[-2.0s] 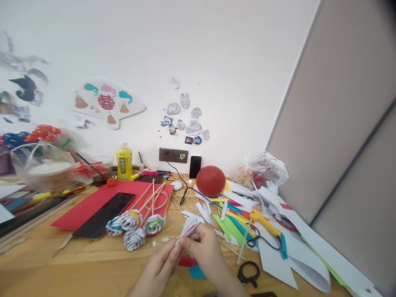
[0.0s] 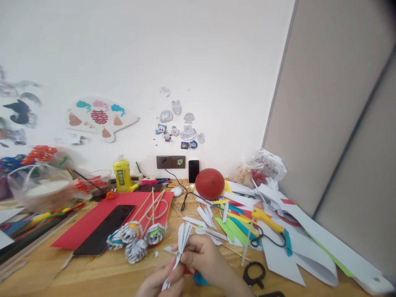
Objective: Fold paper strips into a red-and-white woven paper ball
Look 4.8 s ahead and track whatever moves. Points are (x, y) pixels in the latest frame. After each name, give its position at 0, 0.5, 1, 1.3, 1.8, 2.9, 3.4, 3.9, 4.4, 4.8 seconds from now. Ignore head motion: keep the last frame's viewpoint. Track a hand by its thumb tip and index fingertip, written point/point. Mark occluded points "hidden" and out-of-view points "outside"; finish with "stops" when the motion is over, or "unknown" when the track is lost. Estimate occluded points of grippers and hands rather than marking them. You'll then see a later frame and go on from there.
red-and-white folded paper strip bundle: (178, 255) (179, 248) (177, 253) (180, 246) (184, 241) (180, 238) (178, 238) (178, 239) (182, 240) (181, 246)
right hand: (181, 256)/(178, 258) (180, 246)/(183, 250) (177, 250)/(179, 255) (178, 243)/(181, 252) (182, 244)/(182, 240) (186, 246)/(178, 248) (182, 247)/(175, 250) (179, 255)/(179, 238) (190, 247)/(185, 244) (191, 244)/(186, 245)

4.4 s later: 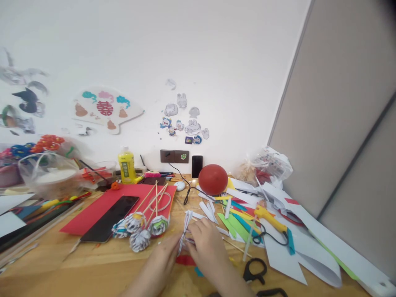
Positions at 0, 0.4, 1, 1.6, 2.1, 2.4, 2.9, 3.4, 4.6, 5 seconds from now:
red-and-white folded paper strip bundle: (184, 233) (184, 238) (183, 240) (183, 241) (185, 242) (182, 245) (186, 230) (188, 239) (181, 247) (186, 248)
left hand: (181, 246)/(194, 236) (169, 253)/(182, 219) (178, 245)/(185, 237) (175, 247)/(187, 241) (176, 247)/(185, 245) (182, 241)/(183, 229) (176, 243)/(179, 241) (184, 246)/(187, 242) (177, 239)/(181, 243) (186, 253)/(191, 244)
right hand: (192, 239)/(188, 236) (193, 237)/(188, 238) (188, 237)/(184, 240) (187, 239)/(186, 242) (188, 241)/(186, 244) (190, 251)/(181, 229) (194, 228)/(194, 214) (192, 222)/(192, 223) (187, 242)/(184, 239) (193, 239)/(191, 239)

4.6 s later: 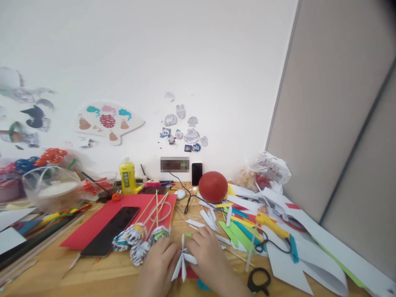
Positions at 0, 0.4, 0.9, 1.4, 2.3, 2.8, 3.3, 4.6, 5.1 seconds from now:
red-and-white folded paper strip bundle: (183, 258) (188, 259) (196, 268) (195, 276) (192, 255) (196, 254) (194, 252) (197, 277) (196, 278)
left hand: (179, 250)/(183, 254) (188, 264)/(192, 255) (190, 267)/(198, 266) (190, 270)/(194, 282) (188, 254)/(188, 241) (198, 256)/(197, 245) (194, 249)/(196, 244) (204, 262)/(197, 269) (198, 262)/(193, 269)
right hand: (189, 253)/(185, 250) (195, 250)/(193, 250) (197, 276)/(197, 267) (199, 269)/(198, 283) (194, 262)/(197, 255) (199, 255)/(197, 249) (202, 253)/(197, 242) (202, 265)/(202, 258) (201, 263)/(200, 261)

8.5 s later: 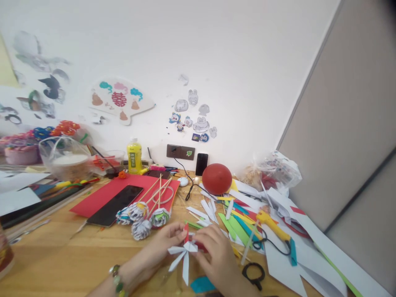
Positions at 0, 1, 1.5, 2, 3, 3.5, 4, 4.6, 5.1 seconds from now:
red-and-white folded paper strip bundle: (186, 249) (192, 245) (184, 241) (176, 256) (190, 230) (185, 248) (186, 250) (185, 253) (185, 247)
left hand: (190, 233)/(188, 237) (195, 237)/(189, 238) (189, 224)/(185, 220) (190, 245)/(195, 229) (182, 236)/(190, 228) (191, 230)/(188, 239) (186, 241)/(184, 245) (183, 246)/(185, 244) (186, 228)/(185, 233)

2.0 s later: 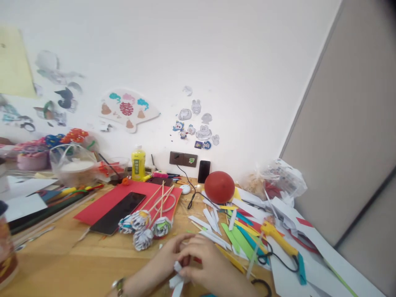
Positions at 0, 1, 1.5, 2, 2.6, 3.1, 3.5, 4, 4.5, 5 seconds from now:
red-and-white folded paper strip bundle: (178, 269) (192, 241) (188, 261) (188, 263) (187, 266) (187, 259) (178, 262) (176, 261) (179, 262) (178, 265)
left hand: (193, 257)/(197, 240) (184, 248)/(193, 239) (193, 241)/(190, 251) (188, 253)/(186, 257) (185, 258)/(187, 256) (188, 239)/(187, 245) (189, 234)/(179, 244) (182, 233)/(177, 242) (185, 236)/(179, 245) (185, 237)/(179, 246)
right hand: (179, 274)/(176, 263) (194, 240)/(194, 245) (187, 251)/(192, 246) (188, 257)/(191, 250) (192, 258)/(187, 252) (188, 250)/(187, 247) (184, 251)/(180, 263) (179, 260)/(172, 261) (186, 259)/(178, 258) (187, 259)/(176, 262)

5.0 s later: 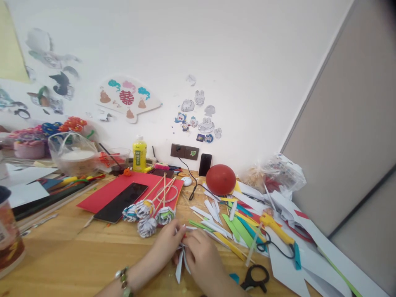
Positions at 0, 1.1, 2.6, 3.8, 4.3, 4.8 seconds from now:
red-and-white folded paper strip bundle: (182, 251) (187, 235) (192, 235) (194, 238) (191, 246) (191, 249)
right hand: (191, 245)/(181, 248) (192, 240)/(189, 242) (198, 230)/(196, 232) (198, 231)/(197, 230) (197, 232)/(194, 233) (190, 240)/(191, 233)

